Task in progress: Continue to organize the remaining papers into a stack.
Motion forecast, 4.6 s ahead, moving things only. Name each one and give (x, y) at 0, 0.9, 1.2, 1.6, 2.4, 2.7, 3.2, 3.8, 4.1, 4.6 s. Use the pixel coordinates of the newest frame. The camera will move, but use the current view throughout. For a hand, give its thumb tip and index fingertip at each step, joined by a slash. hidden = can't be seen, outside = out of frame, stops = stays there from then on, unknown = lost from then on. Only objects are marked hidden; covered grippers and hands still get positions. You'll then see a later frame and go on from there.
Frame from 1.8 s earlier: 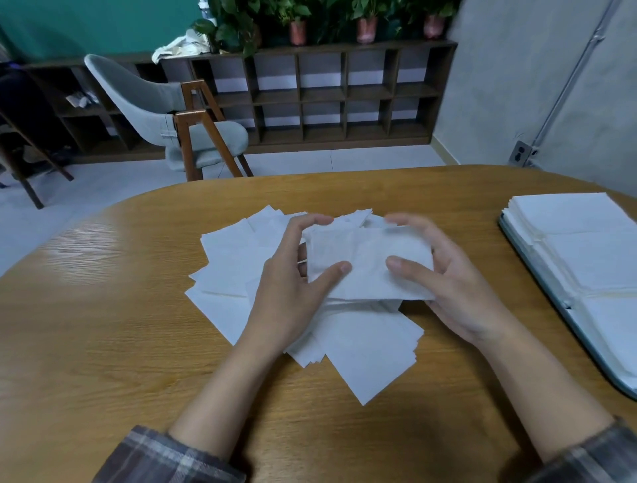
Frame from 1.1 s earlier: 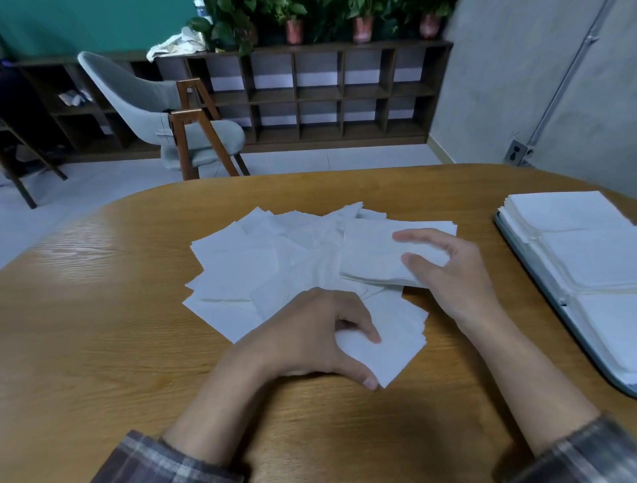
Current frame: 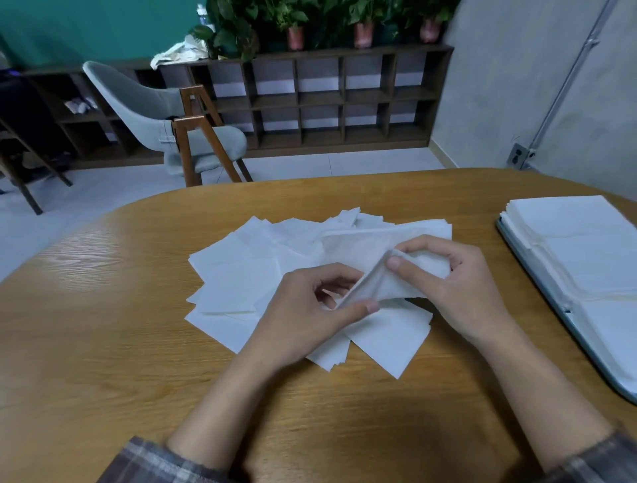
stack of white tissues: (388, 244) (362, 282) (375, 266) (372, 269) (388, 253) (390, 247) (430, 249) (368, 278) (371, 272) (380, 265)
white tissue sheet: (378, 279) (361, 281) (375, 267) hidden hidden hidden hidden hidden hidden hidden
white tissue sheet: (393, 337) (393, 337) (393, 337) (393, 337) (380, 296) (375, 288) (367, 272) (366, 282) (371, 274) hidden
left hand: (371, 301)/(369, 287) (335, 255)/(333, 271) (345, 257)/(323, 229) (349, 270)/(325, 229) (359, 293)/(362, 297) (354, 277)/(353, 279) (338, 261)/(340, 261) (338, 264)/(339, 263) (345, 259)/(331, 230) (388, 344)/(385, 325)
right hand: (391, 261)/(393, 260) (380, 268)/(383, 221) (396, 256)/(410, 200) (385, 271)/(377, 252) (399, 257)/(386, 248) (382, 281)/(380, 271) (408, 248)/(399, 243) (381, 267)/(384, 222) (389, 260)/(407, 204) (395, 263)/(385, 250)

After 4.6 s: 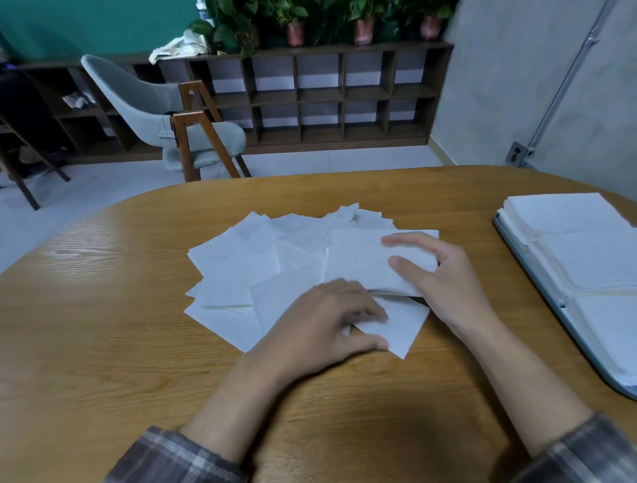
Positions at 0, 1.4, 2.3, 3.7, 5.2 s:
stack of white tissues: (378, 260) (406, 269) (364, 274) (406, 231) (363, 271)
white tissue sheet: (390, 321) (355, 277) (364, 276) hidden hidden
white tissue sheet: hidden hidden hidden (338, 303) (361, 274)
left hand: (386, 337)/(382, 318) (338, 258)/(324, 233) (337, 251)/(329, 227) (329, 279)/(330, 273) (333, 253)/(323, 231)
right hand: (393, 258)/(383, 244) (389, 254)/(382, 241) (395, 240)/(403, 199) (421, 236)/(416, 208) (380, 253)/(388, 200)

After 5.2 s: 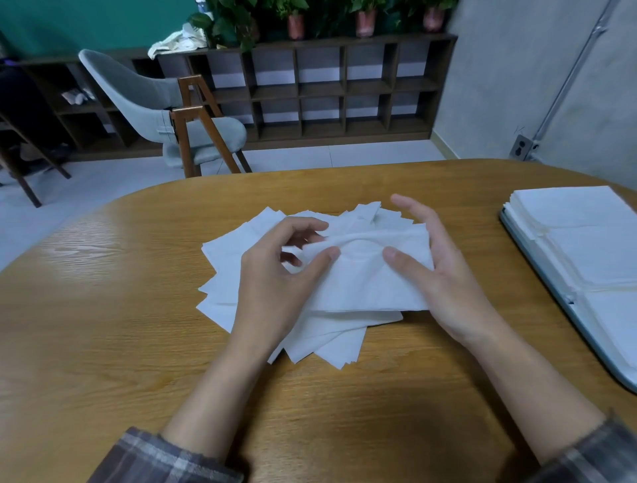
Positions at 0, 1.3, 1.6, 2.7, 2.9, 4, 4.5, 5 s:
stack of white tissues: (366, 267) (410, 226) (398, 237) (364, 255) (394, 237) (385, 238) (408, 241) (365, 265)
white tissue sheet: (348, 319) (354, 298) (361, 281) (364, 255) hidden hidden hidden hidden
white tissue sheet: hidden hidden hidden (333, 318) (333, 318) (352, 294) (355, 270) (356, 284)
left hand: (336, 249)/(325, 227) (343, 274)/(341, 271) (343, 259)/(341, 249) (333, 247)/(324, 210) (360, 289)/(339, 234) (354, 292)/(362, 295) (346, 258)/(341, 239) (343, 261)/(338, 248)
right hand: (384, 249)/(392, 194) (426, 235)/(416, 208) (391, 248)/(374, 246) (383, 262)/(373, 246) (407, 244)/(402, 220) (402, 249)/(384, 230) (387, 255)/(379, 246) (375, 252)/(367, 221)

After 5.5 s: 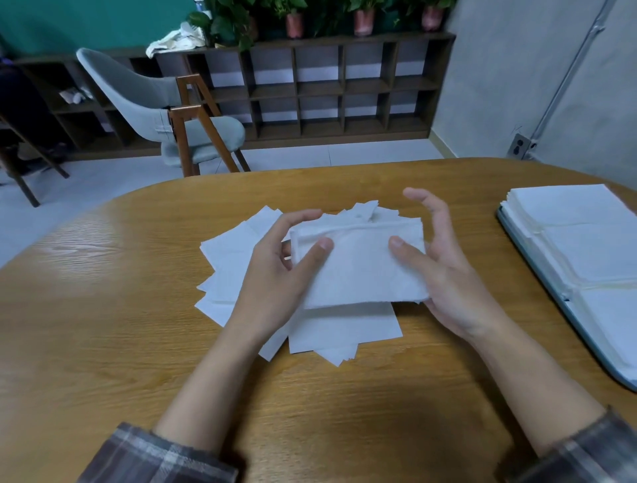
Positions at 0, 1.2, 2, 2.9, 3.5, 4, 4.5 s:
stack of white tissues: (358, 263) (375, 236) (356, 269) (379, 240) (390, 231) (385, 231) (392, 220)
white tissue sheet: (344, 327) (351, 286) (350, 279) hidden hidden hidden hidden
white tissue sheet: hidden hidden hidden (334, 305) (338, 294) (341, 276) (359, 263)
left hand: (328, 236)/(326, 214) (350, 278)/(348, 257) (341, 255)/(340, 245) (360, 275)/(328, 210) (350, 288)/(351, 285) (336, 250)/(343, 243) (308, 222)/(324, 225)
right hand: (388, 239)/(403, 191) (377, 256)/(362, 250) (373, 249)/(362, 212) (394, 248)/(387, 223) (406, 243)/(395, 218) (404, 249)/(389, 226) (406, 238)/(387, 230)

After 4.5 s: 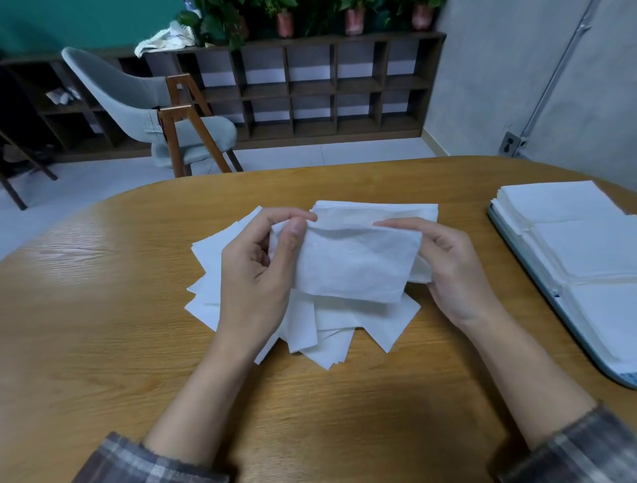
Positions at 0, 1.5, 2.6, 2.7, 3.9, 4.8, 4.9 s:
stack of white tissues: (383, 219) (368, 245) (371, 230) (366, 230) (351, 257) (392, 231) (397, 229)
white tissue sheet: (350, 262) (368, 245) hidden hidden hidden hidden hidden
white tissue sheet: (388, 319) (388, 319) (354, 279) (346, 279) (351, 257) hidden hidden
left hand: (298, 221)/(314, 225) (347, 270)/(318, 197) (332, 257)/(334, 238) (327, 251)/(324, 233) (330, 230)/(314, 209) (327, 283)/(324, 238) (325, 283)/(322, 242)
right hand: (397, 236)/(379, 229) (385, 250)/(376, 232) (371, 255)/(362, 248) (366, 261)/(355, 243) (376, 240)/(390, 178) (407, 241)/(394, 225) (410, 238)/(397, 224)

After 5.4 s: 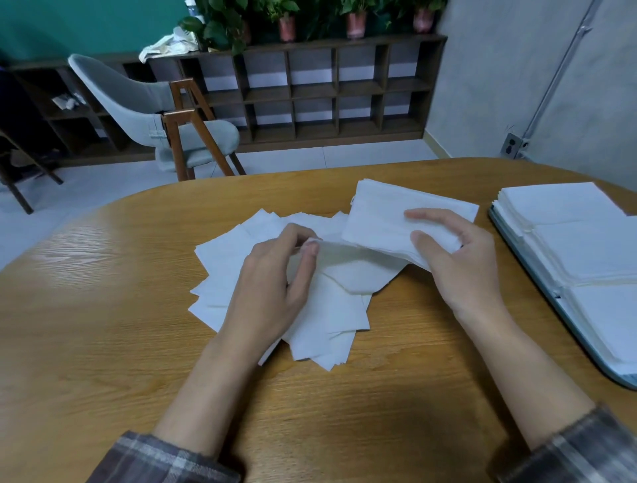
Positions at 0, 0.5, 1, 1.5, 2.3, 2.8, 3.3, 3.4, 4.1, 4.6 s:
stack of white tissues: (406, 222) (395, 225) (364, 258) (352, 259) (349, 246) (383, 235) (389, 230) (385, 232) (385, 223) (347, 259)
white tissue sheet: (309, 289) (317, 242) (349, 257) (350, 257) hidden hidden hidden hidden hidden hidden
white tissue sheet: (343, 309) (343, 309) (343, 309) (343, 309) (343, 309) (343, 309) (341, 283) (345, 272) (349, 250) (343, 259)
left hand: (312, 243)/(314, 246) (274, 213)/(286, 218) (298, 222)/(305, 224) (331, 253)/(333, 246) (315, 247)/(298, 203) (290, 286)/(307, 249) (329, 277)/(342, 270) (333, 264)/(341, 267) (325, 251)/(321, 230) (322, 243)/(313, 221)
right hand: (417, 234)/(406, 215) (403, 229)/(391, 222) (371, 252)/(361, 248) (371, 254)/(365, 222) (397, 252)/(379, 199) (399, 245)/(389, 221) (404, 241)/(394, 216) (401, 244)/(387, 221) (390, 236)/(385, 237) (375, 250)/(361, 229)

